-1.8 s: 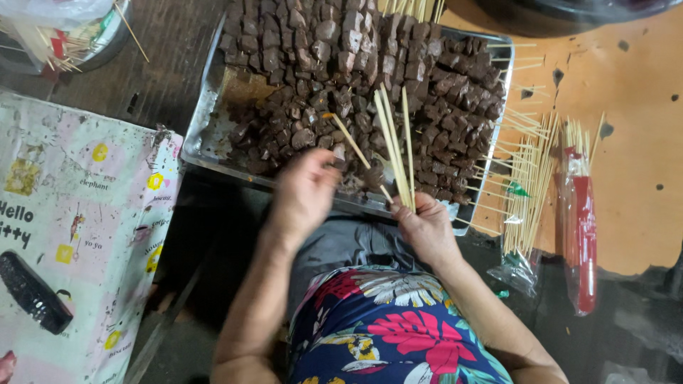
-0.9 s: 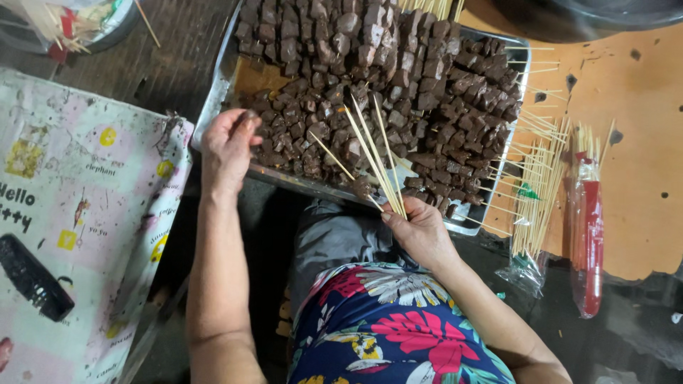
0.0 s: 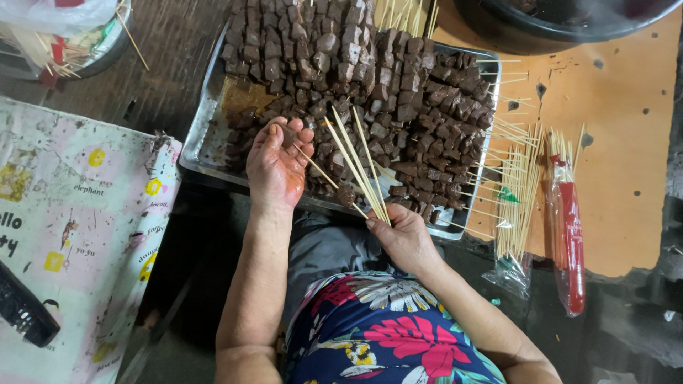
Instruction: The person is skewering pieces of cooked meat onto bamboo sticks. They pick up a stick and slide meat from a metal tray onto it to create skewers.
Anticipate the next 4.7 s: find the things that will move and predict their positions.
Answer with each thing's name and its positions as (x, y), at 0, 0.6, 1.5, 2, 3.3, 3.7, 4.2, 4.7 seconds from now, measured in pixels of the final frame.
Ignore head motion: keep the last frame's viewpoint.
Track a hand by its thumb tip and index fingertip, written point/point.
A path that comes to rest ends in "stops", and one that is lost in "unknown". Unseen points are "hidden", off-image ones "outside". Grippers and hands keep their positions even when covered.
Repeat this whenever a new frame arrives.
bunch of bamboo sticks: (361, 165) (365, 156) (385, 156) (360, 158) (395, 149) (388, 150) (366, 159) (363, 157)
bamboo meat skewer: (331, 182) (337, 165) (354, 169) (328, 174) (360, 159) (353, 163) (332, 177) (332, 173)
piece of cooked meat: (288, 135) (350, 179) hidden hidden hidden hidden hidden hidden
piece of cooked meat: hidden hidden hidden hidden hidden (240, 118) (290, 129) (308, 140)
left hand: (270, 125)/(281, 120) (338, 160)/(347, 158) (230, 112)/(233, 105) (273, 114)/(284, 111) (219, 134)/(218, 117) (241, 121)/(243, 110) (278, 126)/(281, 119) (301, 139)/(301, 130)
right hand: (371, 224)/(367, 221) (368, 214)/(366, 212) (385, 211)/(382, 212) (370, 219)/(366, 215) (391, 205)/(387, 206) (388, 207)/(385, 206) (375, 219)/(370, 217) (371, 214)/(367, 213)

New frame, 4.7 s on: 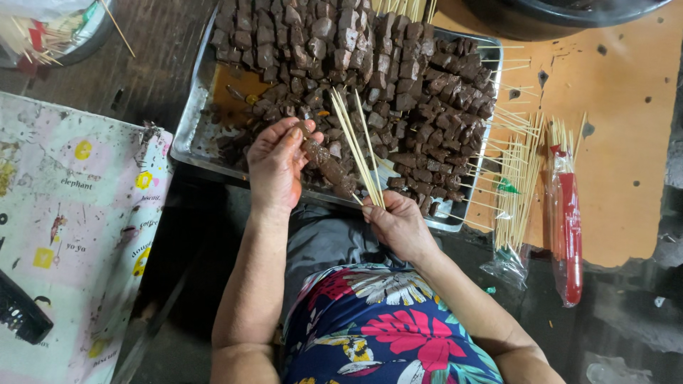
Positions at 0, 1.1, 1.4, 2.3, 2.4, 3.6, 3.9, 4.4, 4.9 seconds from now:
bunch of bamboo sticks: (360, 149) (377, 147) (373, 143) (360, 144) (356, 140) (366, 150) (366, 148) (421, 128) outside
bamboo meat skewer: (328, 165) (341, 157) (335, 154) (329, 165) (329, 165) (329, 172) (329, 172) (377, 142) outside
piece of cooked meat: hidden hidden (226, 133) (306, 116) (305, 117) (287, 131) (303, 136) hidden hidden
left hand: (295, 130)/(296, 121) (230, 150)/(228, 144) (236, 135)/(229, 125) (305, 118)/(314, 124) (305, 118)/(316, 124) (281, 120)/(285, 115) (295, 135)/(300, 125) (290, 153)/(277, 139) (294, 160)/(279, 142)
right hand: (369, 207)/(364, 207) (380, 204)/(376, 203) (377, 202)/(374, 201) (360, 199)/(358, 198) (357, 198)/(355, 196) (372, 210)/(367, 209) (373, 208)/(368, 207) (422, 195)/(417, 190) outside

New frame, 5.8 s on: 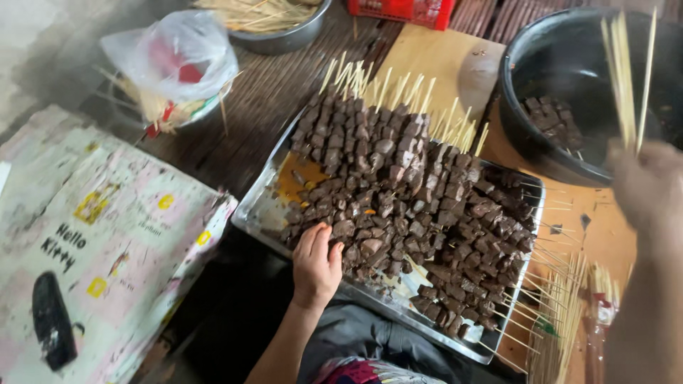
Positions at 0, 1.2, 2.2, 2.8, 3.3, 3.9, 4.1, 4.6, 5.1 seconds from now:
bunch of bamboo sticks: (627, 80) (441, 260) (419, 258) (440, 258) (446, 263) (430, 264) (427, 262) (415, 266) (407, 259)
bamboo meat skewer: hidden (426, 260) (394, 264) (411, 262) (419, 267) (409, 268) (399, 267) (385, 271) (382, 272)
piece of cooked meat: hidden hidden hidden hidden hidden (374, 253) (358, 233) (362, 222) (371, 237)
left hand: (339, 244)/(329, 228) (349, 202)/(342, 187) (290, 191)/(282, 183) (292, 202)/(295, 197) (321, 206)/(320, 198) (372, 255)/(374, 243) (367, 237)/(367, 225) (352, 207)/(363, 204) (363, 221)/(373, 223)
right hand: (615, 152)/(613, 152) (452, 319)/(444, 323) (426, 314)/(419, 312) (435, 319)/(435, 317) (442, 320)/(441, 316) (433, 322)/(428, 315) (428, 322)/(426, 320) (420, 329)/(417, 325) (405, 320)/(403, 315)

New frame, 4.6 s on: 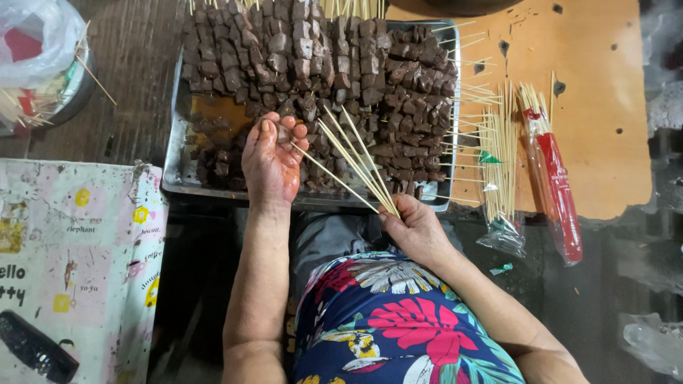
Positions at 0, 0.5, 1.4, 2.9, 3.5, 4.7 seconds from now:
bunch of bamboo sticks: (361, 160) (351, 156) (357, 149) (341, 157) (375, 147) (356, 154)
bamboo meat skewer: (333, 176) (332, 178) (332, 168) (321, 180) (351, 164) (328, 172)
piece of cooked meat: (283, 134) (298, 147) hidden hidden hidden hidden
piece of cooked meat: hidden hidden (258, 137) (331, 189) hidden hidden
left hand: (264, 122)/(275, 115) (284, 133)/(295, 131) (256, 139)/(257, 124) (319, 172)/(327, 161) (287, 134)/(280, 123) (261, 124)/(279, 117)
right hand: (383, 216)/(380, 213) (369, 214)/(365, 210) (375, 206)/(372, 205) (365, 214)/(362, 213) (390, 204)/(388, 204) (379, 212)/(376, 209)

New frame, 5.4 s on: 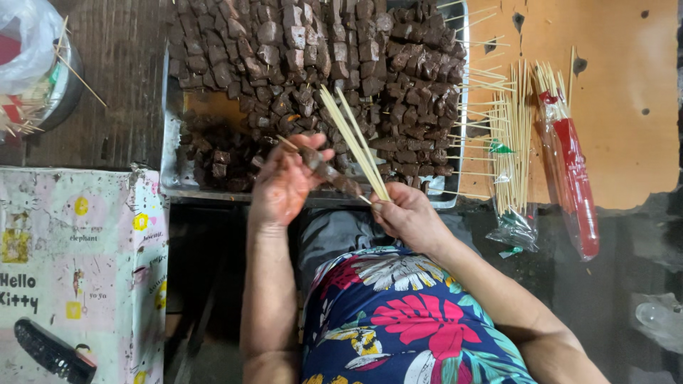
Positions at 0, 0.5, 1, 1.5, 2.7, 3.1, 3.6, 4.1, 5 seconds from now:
bunch of bamboo sticks: (355, 143) (393, 133) (368, 138) (362, 147) (425, 120) (412, 129) (396, 134) (379, 139) (352, 145)
bamboo meat skewer: (324, 171) (359, 153) (335, 159) (334, 167) (386, 140) (374, 148) (350, 156) (340, 160) (320, 168)
piece of cooked meat: hidden (293, 101) (290, 118) (289, 130) hidden hidden hidden hidden hidden
left hand: (290, 162)/(307, 143) (293, 106)/(283, 97) (276, 117)/(282, 100) (277, 124)/(285, 110) (323, 121)/(321, 113) (313, 127)/(305, 124) (281, 107)/(287, 102) (283, 107)/(289, 102) (273, 120)/(286, 121)
right hand: (378, 204)/(374, 205) (402, 194)/(399, 195) (391, 201)/(385, 199) (387, 206)/(381, 204) (428, 187)/(424, 187) (419, 193)/(414, 193) (408, 199)/(403, 201) (397, 201)/(393, 203) (369, 205)/(365, 203)

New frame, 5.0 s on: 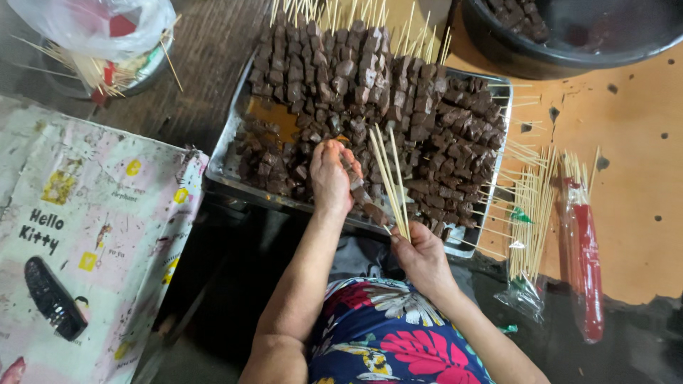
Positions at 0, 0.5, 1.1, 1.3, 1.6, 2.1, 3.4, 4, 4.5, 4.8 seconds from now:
bunch of bamboo sticks: (392, 181) (378, 177) (540, 68) (606, 21) outside hidden (394, 173) (366, 189) (375, 174) (421, 170)
bamboo meat skewer: (361, 194) (356, 192) (506, 100) (574, 9) (533, 3) hidden hidden (514, 25) hidden hidden
bamboo meat skewer: hidden hidden hidden hidden hidden hidden (368, 180) (344, 198) (350, 187) (395, 177)
piece of cooked meat: hidden hidden hidden hidden hidden hidden hidden (302, 153) (364, 205) hidden
left hand: (330, 144)/(341, 147) (324, 142)/(334, 148) (328, 158)/(317, 142) (335, 175)/(319, 157) (339, 176)/(319, 161) (328, 172)/(315, 152) (323, 159)/(324, 149) (292, 146)/(299, 141) (360, 200)/(365, 196) (330, 158)/(331, 148)
right hand: (395, 239)/(391, 236) (389, 232)/(386, 230) (529, 153)/(530, 159) (599, 48)/(602, 58) (558, 10)/(560, 4) (601, 24)/(606, 26) (404, 239)/(401, 234) (383, 243)/(380, 236) (382, 234)/(377, 229) (417, 227)/(414, 223)

